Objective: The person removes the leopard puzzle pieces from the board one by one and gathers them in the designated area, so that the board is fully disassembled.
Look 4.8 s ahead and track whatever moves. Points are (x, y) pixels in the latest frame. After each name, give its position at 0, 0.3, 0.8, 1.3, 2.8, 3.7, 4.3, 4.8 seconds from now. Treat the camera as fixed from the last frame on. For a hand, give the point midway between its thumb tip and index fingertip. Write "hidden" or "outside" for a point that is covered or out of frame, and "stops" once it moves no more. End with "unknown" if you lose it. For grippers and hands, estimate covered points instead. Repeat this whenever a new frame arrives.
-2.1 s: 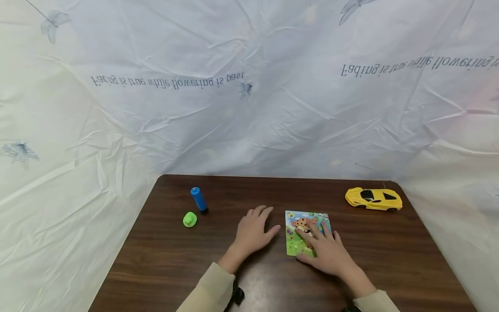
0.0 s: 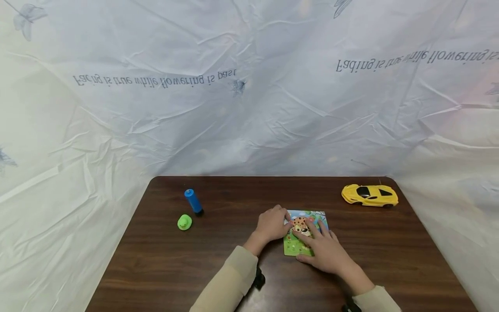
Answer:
puzzle corner piece with sun and leopard ear: (292, 218) (292, 218) (292, 218) (292, 217) (290, 217) (240, 212) stops
left hand: (293, 224) (293, 222) (294, 221) (294, 221) (287, 215) (237, 208) (233, 210) (239, 209)

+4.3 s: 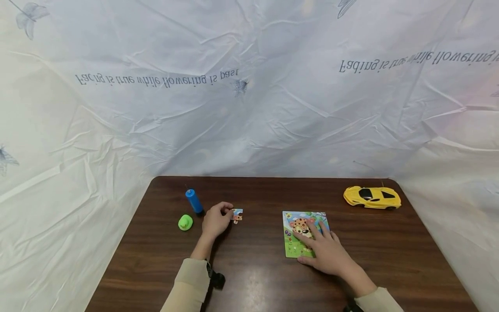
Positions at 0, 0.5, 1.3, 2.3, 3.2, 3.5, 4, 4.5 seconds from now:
left hand: (234, 211) (240, 210) (286, 221) (303, 230) (302, 224) stops

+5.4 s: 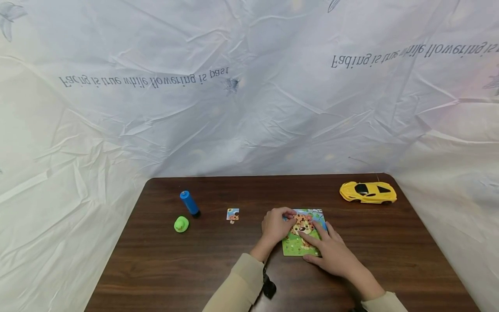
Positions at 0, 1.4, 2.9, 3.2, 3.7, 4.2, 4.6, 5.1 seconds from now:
puzzle piece with leopard forehead and sky: (301, 216) (252, 210) (252, 213) stops
left hand: (299, 218) (247, 212) (252, 212) (266, 214) (295, 220) (308, 224) (313, 224) (313, 223)

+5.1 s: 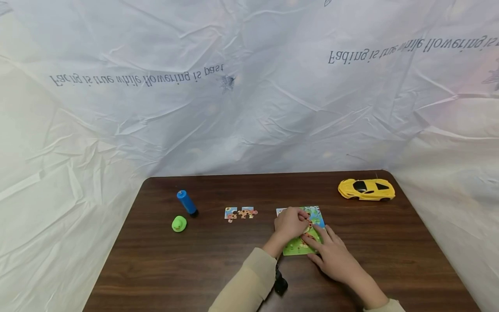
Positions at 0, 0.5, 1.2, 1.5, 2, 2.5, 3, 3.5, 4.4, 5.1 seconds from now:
puzzle corner piece with green foliage: (313, 214) (313, 213) (302, 209) (282, 207) (264, 212) stops
left hand: (311, 222) (313, 219) (303, 213) (283, 210) (264, 215) (266, 216) (267, 216) (286, 229) (288, 229) (283, 223)

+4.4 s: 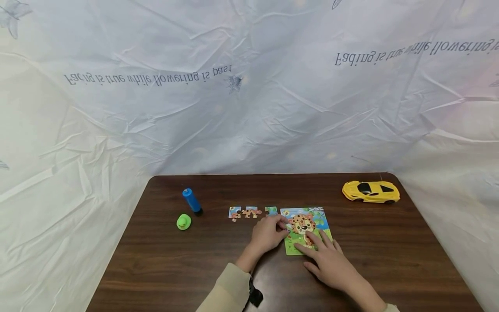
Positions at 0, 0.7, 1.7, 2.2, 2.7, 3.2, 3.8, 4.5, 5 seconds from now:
puzzle edge piece with butterfly and grass: (292, 230) (290, 226) (235, 229) stops
left hand: (292, 229) (287, 223) (229, 227) (234, 226) (267, 228) (300, 230) (304, 230) (306, 230) (294, 225)

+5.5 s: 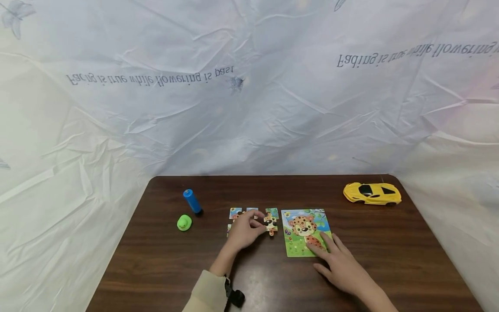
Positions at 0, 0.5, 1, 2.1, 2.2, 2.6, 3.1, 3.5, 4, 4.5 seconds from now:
puzzle piece with leopard face: (270, 225) (255, 228) stops
puzzle edge piece with blue-green scenery: (320, 230) (320, 230) (320, 230) (320, 230) (320, 230) (320, 230) (321, 231) (320, 230) (319, 229) (301, 227)
left hand: (267, 225) (251, 228) (250, 228) (309, 234) (312, 234) (317, 231) (318, 231) (316, 229) (315, 225) (298, 221)

